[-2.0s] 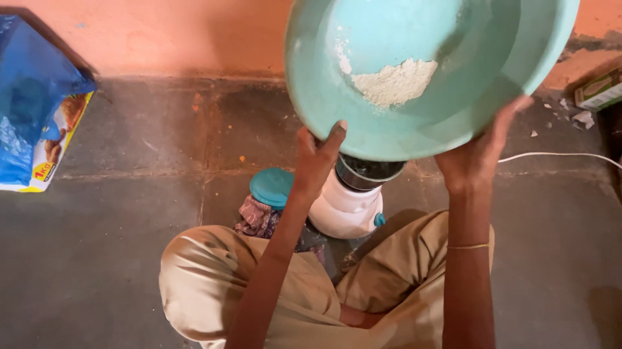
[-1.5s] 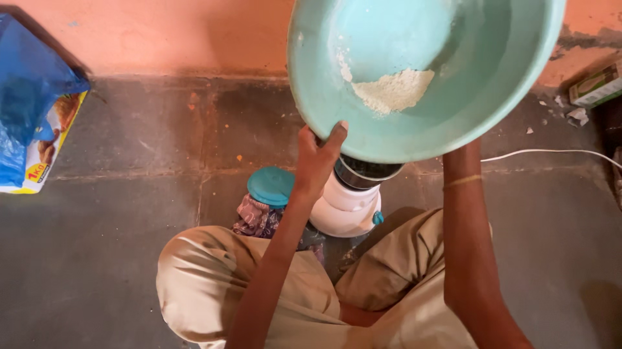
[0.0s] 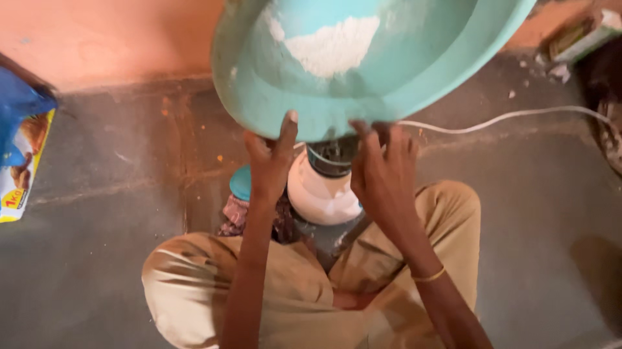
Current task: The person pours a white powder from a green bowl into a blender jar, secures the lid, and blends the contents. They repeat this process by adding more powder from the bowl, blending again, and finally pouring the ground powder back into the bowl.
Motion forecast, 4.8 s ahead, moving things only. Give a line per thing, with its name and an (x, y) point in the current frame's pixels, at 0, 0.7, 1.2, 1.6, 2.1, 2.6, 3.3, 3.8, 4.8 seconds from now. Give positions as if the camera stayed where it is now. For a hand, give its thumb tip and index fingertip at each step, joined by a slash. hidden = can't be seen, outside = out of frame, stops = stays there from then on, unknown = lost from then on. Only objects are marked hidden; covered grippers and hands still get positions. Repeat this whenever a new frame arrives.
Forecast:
green plastic bowl: (364, 41) (359, 56) (358, 69) (356, 66) (354, 74) (352, 75) (361, 72) (370, 63) (382, 60)
left hand: (292, 119)/(293, 133) (294, 121)/(294, 126) (292, 122)/(293, 130) (294, 119)/(293, 135) (294, 122)/(293, 137) (292, 126)/(291, 127) (291, 130)/(290, 129) (294, 125)/(293, 127) (296, 128)/(291, 120)
right hand: (364, 160)/(353, 128) (359, 146)/(354, 116) (367, 140)/(359, 114) (380, 146)/(365, 115) (393, 136)/(380, 106) (388, 127)/(382, 105) (403, 126)/(380, 98) (404, 126)/(388, 98) (398, 130)/(383, 92)

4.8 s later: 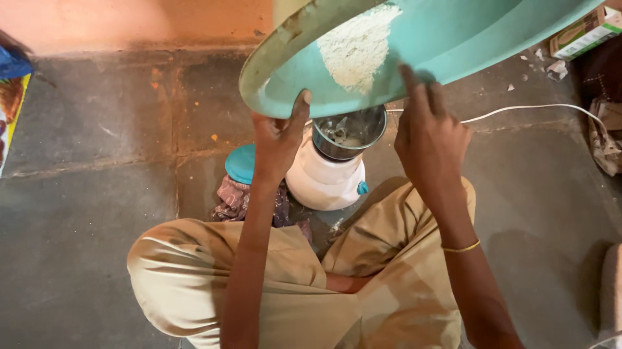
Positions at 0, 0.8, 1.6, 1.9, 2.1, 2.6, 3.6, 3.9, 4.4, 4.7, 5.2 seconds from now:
green plastic bowl: (403, 31) (405, 33) (414, 33) (418, 33) (418, 31) (419, 34) (410, 40) (415, 41) (425, 40) (429, 41) (336, 42)
left hand: (306, 101)/(301, 92) (307, 98)/(302, 87) (308, 100)/(303, 85) (309, 99)/(303, 84) (309, 97)/(306, 89) (310, 98)/(304, 78) (308, 96)/(287, 57) (310, 101)/(292, 59) (310, 108)/(293, 62) (314, 98)/(296, 53) (276, 88)/(273, 107)
right hand: (413, 108)/(403, 66) (413, 111)/(415, 76) (414, 102)/(419, 66) (414, 103)/(417, 65) (410, 102)/(414, 66) (413, 104)/(408, 73) (419, 101)/(425, 70) (417, 104)/(422, 71) (411, 105)/(419, 93) (418, 115)/(416, 97) (410, 161)/(412, 153)

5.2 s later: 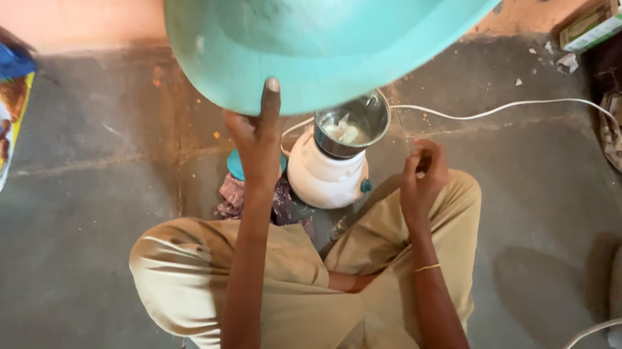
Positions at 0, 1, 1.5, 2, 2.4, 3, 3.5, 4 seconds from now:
green plastic bowl: (316, 29) (205, 73) (210, 80) stops
blue blender lid: (255, 163) (255, 163) (252, 166) (251, 159) (333, 135) (363, 113) (346, 118) (346, 118)
left hand: (273, 83)/(272, 103) (209, 119)/(192, 119) (273, 181)/(244, 140) (274, 178)/(236, 127) (348, 187)/(309, 95) (383, 159)/(375, 79) (351, 168)/(337, 127) (347, 168)/(336, 133)
right hand: (416, 156)/(418, 147) (403, 150)/(400, 149) (400, 152)/(396, 151) (399, 152)/(394, 149) (396, 152)/(391, 150) (388, 150)/(386, 148) (383, 149)/(395, 122) (329, 163)/(351, 121)

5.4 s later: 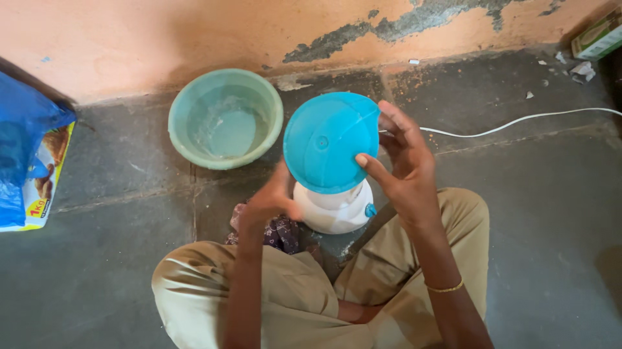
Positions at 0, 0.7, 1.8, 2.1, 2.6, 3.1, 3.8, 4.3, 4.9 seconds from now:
blue blender lid: (330, 142) (211, 154) (220, 152) (220, 153) (219, 152) (222, 152) stops
left hand: (316, 196)/(309, 139) (186, 155)/(191, 148) (195, 156)/(200, 153) (195, 156)/(201, 153) (195, 155)/(200, 153) (196, 155)/(199, 153) (197, 152)/(200, 151) stops
right hand: (355, 158)/(379, 103) (317, 150)/(313, 151) (304, 147)/(326, 135) (305, 144)/(333, 144) (323, 159)/(316, 147) (341, 139)/(335, 139) (316, 165)/(311, 159) (316, 148)/(344, 145) (341, 149)/(332, 144)

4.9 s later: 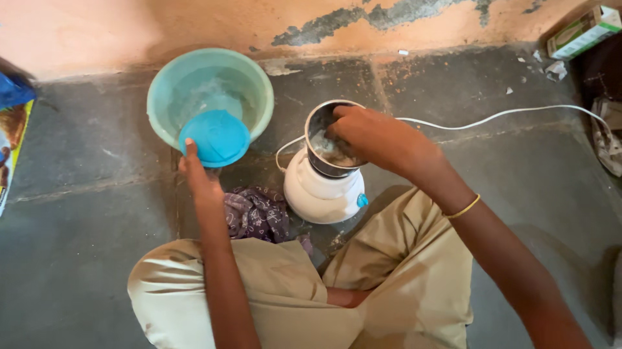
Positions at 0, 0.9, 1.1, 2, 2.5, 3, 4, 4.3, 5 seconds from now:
right hand: (349, 143)/(340, 138) (336, 154)/(343, 140) (327, 148)/(352, 146) (349, 141)/(347, 136) (356, 142)/(358, 143) (342, 152)/(332, 145) (356, 145)/(335, 129) (354, 150)/(324, 139) (360, 155)/(366, 157)

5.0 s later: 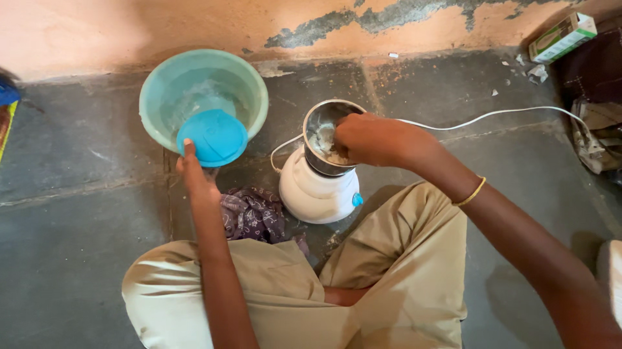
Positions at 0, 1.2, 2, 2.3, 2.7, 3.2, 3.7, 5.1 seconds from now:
blue blender lid: (212, 138) (213, 136) (212, 137) (212, 137) (213, 136) (214, 135) (214, 135) (276, 99)
left hand: (186, 142)/(188, 143) (187, 140)/(190, 139) (188, 140)/(188, 139) (186, 140)/(187, 142) (186, 139)/(188, 140) (187, 139)/(188, 140) (188, 138)/(188, 137) (234, 111)/(244, 99)
right hand: (353, 154)/(358, 156) (351, 144)/(357, 146) (344, 153)/(350, 155) (336, 152)/(319, 150) (344, 152)/(349, 153) (343, 145)/(336, 142) (337, 149)/(325, 151) (353, 156)/(352, 126)

